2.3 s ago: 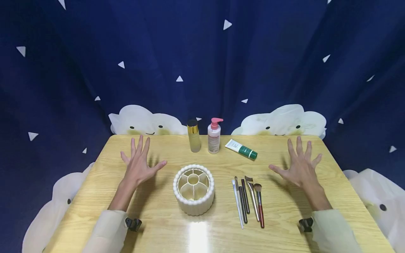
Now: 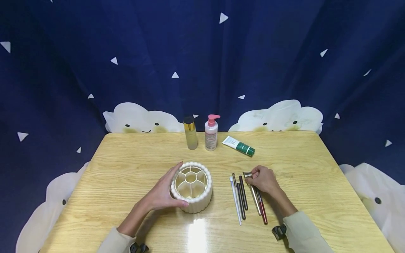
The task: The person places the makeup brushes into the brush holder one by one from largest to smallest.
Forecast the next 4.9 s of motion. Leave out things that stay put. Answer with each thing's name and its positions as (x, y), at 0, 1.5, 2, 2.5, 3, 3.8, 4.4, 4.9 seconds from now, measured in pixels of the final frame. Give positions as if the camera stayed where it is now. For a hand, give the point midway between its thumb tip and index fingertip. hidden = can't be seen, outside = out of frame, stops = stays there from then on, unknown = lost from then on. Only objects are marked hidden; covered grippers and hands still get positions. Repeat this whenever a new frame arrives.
gold angled makeup brush: (254, 193) (234, 165) (214, 149) (206, 160) (201, 165) stops
right hand: (251, 177) (239, 152) (225, 141) (211, 151) (203, 160) (203, 166) (232, 169) (254, 181)

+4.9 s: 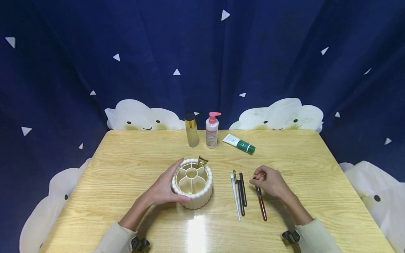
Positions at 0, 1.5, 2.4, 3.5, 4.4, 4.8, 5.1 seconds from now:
red-handled powder brush: (261, 200) (252, 183) (222, 153) (204, 167) (201, 164) stops
right hand: (254, 178) (254, 172) (234, 150) (212, 168) (216, 172) (237, 169) (246, 173)

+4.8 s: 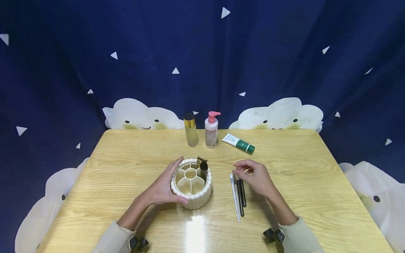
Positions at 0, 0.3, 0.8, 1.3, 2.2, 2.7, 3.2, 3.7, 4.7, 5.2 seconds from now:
slim black makeup brush: (243, 192) (243, 192) (243, 192) (243, 188) (245, 183) (238, 176) (224, 169) (210, 171) (205, 180) (205, 178)
right hand: (236, 169) (245, 173) (245, 179) (244, 181) (246, 176) (241, 166) (232, 162) (219, 165) (207, 177) (210, 177)

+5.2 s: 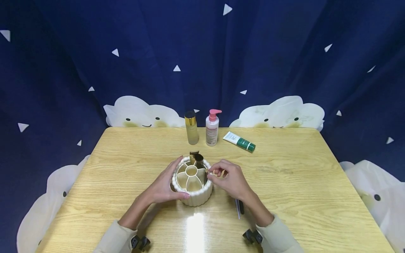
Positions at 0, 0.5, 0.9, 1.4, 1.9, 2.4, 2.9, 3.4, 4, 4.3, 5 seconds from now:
slim black makeup brush: (242, 207) (242, 207) (242, 207) (243, 197) (242, 195) (245, 194) (234, 187) (226, 173) (212, 171) (210, 175) (206, 179)
right hand: (211, 174) (230, 170) (240, 177) (242, 186) (243, 186) (245, 184) (236, 175) (232, 162) (221, 164) (217, 168) (209, 177)

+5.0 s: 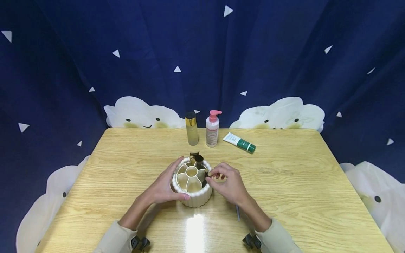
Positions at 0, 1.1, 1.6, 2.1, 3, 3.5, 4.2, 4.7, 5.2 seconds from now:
thin brown-tipped brush: (237, 193) (237, 193) (237, 193) (238, 193) (242, 194) (243, 190) (232, 174) (222, 166) (212, 175)
right hand: (209, 178) (232, 172) (239, 176) (239, 180) (242, 183) (244, 178) (237, 161) (234, 158) (221, 168)

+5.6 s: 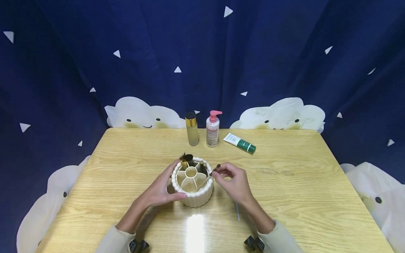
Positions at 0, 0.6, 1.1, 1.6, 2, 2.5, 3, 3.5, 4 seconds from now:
thin all-white brush: (238, 210) (238, 210) (238, 210) (238, 210) (236, 199) (237, 199) (236, 197) (229, 189) (228, 179)
right hand: (215, 172) (214, 176) (227, 175) (235, 181) (236, 185) (236, 186) (235, 183) (232, 170) (234, 160)

